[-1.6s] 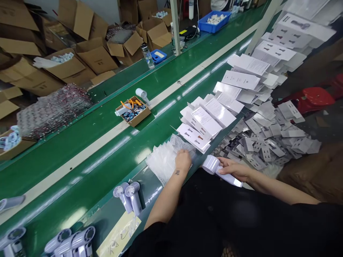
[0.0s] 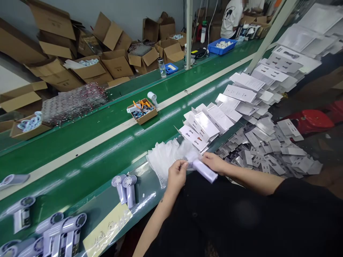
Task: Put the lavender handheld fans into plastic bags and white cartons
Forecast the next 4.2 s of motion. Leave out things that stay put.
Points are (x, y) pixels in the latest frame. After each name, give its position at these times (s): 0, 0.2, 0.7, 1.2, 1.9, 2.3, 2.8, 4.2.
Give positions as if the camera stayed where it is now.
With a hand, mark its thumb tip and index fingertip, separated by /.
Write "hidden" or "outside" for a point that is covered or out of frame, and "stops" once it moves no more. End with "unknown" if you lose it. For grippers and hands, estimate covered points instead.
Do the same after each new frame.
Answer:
lavender handheld fan: (204, 170) (207, 172) (184, 153) (161, 149) (139, 125) hidden hidden hidden
lavender handheld fan: (130, 190) (130, 190) (130, 190) (130, 190) (130, 190) (130, 190) (147, 183) (197, 163)
clear bubble bag: (188, 155) (198, 166) (187, 153) (156, 144) (135, 121) hidden hidden hidden
white carton: hidden hidden hidden (194, 114) (145, 127) (147, 121) (152, 126) (164, 114)
left hand: (187, 164)/(188, 167) (196, 170)/(195, 174) (187, 154)/(184, 148) (147, 146)/(145, 149) (135, 124)/(133, 123) (153, 120)/(149, 119) (142, 182)/(140, 185) (185, 157)/(186, 159)
right hand: (199, 159)/(205, 162) (210, 165)/(216, 170) (188, 130)/(190, 137) (194, 108)/(193, 107) (150, 128)/(147, 127) (155, 129)/(148, 122) (160, 124)/(155, 124) (197, 162)/(192, 156)

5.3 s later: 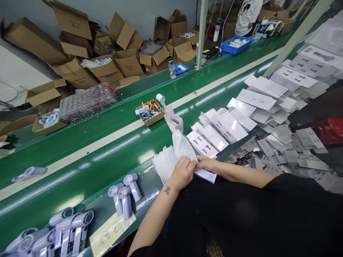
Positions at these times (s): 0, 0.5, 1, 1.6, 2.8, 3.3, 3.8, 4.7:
lavender handheld fan: (204, 173) (195, 185) (191, 187) (199, 157) (180, 156) (170, 136) (140, 119) (158, 101)
clear bubble bag: (183, 148) (184, 145) (183, 143) (188, 145) (189, 158) (173, 157) (146, 146) (167, 125)
left hand: (190, 164)/(194, 164) (181, 167)/(185, 164) (175, 146)/(173, 142) (185, 150)/(187, 152) (191, 161)/(188, 152) (164, 149)/(161, 150) (133, 138)/(135, 140) (175, 135)/(171, 130)
right hand: (194, 168)/(190, 159) (196, 162)/(196, 160) (196, 164)/(197, 160) (202, 167)/(198, 149) unknown

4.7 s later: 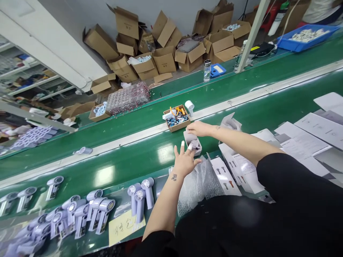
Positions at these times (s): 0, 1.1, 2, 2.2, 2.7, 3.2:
lavender handheld fan: (148, 193) (216, 164) (214, 185) (217, 193) (225, 200) (229, 206)
clear bubble bag: (206, 182) (205, 178) (193, 170) (195, 171) (202, 181) (209, 185)
white carton: (193, 144) (202, 137) stops
left hand: (200, 158)/(196, 150) (189, 160)/(192, 155) (191, 180)/(193, 178) (197, 190)/(199, 186) (135, 246)/(149, 237) (209, 211)/(212, 209)
right hand: (188, 132)/(189, 134) (211, 165)/(210, 164) (207, 188)/(206, 185) (209, 194)/(209, 190) (216, 198)/(216, 194) (217, 205)/(218, 204)

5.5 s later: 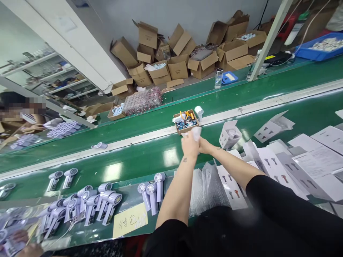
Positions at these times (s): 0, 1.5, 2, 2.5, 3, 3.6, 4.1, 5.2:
lavender handheld fan: (160, 186) hidden (172, 196) (166, 206) (257, 217) (256, 251) (235, 248) (234, 239)
clear bubble bag: hidden hidden (211, 185) (211, 185) (213, 184) (215, 184) (213, 185) (222, 174)
white carton: (196, 145) (200, 142) (199, 137) (206, 134) stops
left hand: (195, 140)/(192, 135) (200, 143)/(199, 141) (172, 202)/(171, 202) (173, 209)/(174, 216) (217, 218)/(219, 212) (215, 209)/(217, 211) (217, 203)/(218, 204) (212, 202)/(214, 201)
right hand: (193, 149)/(190, 140) (202, 147)/(200, 137) (202, 144)/(198, 131) (193, 216)/(194, 216) (266, 200)/(250, 194) (255, 234)/(250, 227) (228, 232)/(232, 225) (231, 216)/(232, 214)

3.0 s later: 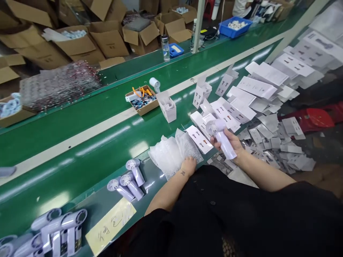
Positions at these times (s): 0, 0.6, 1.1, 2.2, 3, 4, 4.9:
lavender handheld fan: (221, 138) (225, 162) (213, 167) (211, 160) (212, 166) (189, 142) (152, 102)
clear bubble bag: (187, 146) (188, 146) (187, 143) (192, 131) (193, 146) (181, 148) (150, 109)
white carton: hidden hidden hidden hidden hidden (210, 124) (163, 113)
left hand: (196, 167)/(197, 163) (194, 162)/(195, 163) (194, 152)/(194, 154) (190, 154)/(191, 153) (200, 163)/(201, 162) (180, 144)/(177, 147) (148, 107)/(148, 108)
right hand: (223, 128)/(214, 131) (222, 157)/(218, 156) (207, 164)/(208, 161) (206, 152)/(206, 152) (210, 159)/(215, 163) (203, 112)/(201, 111) (166, 114)/(163, 108)

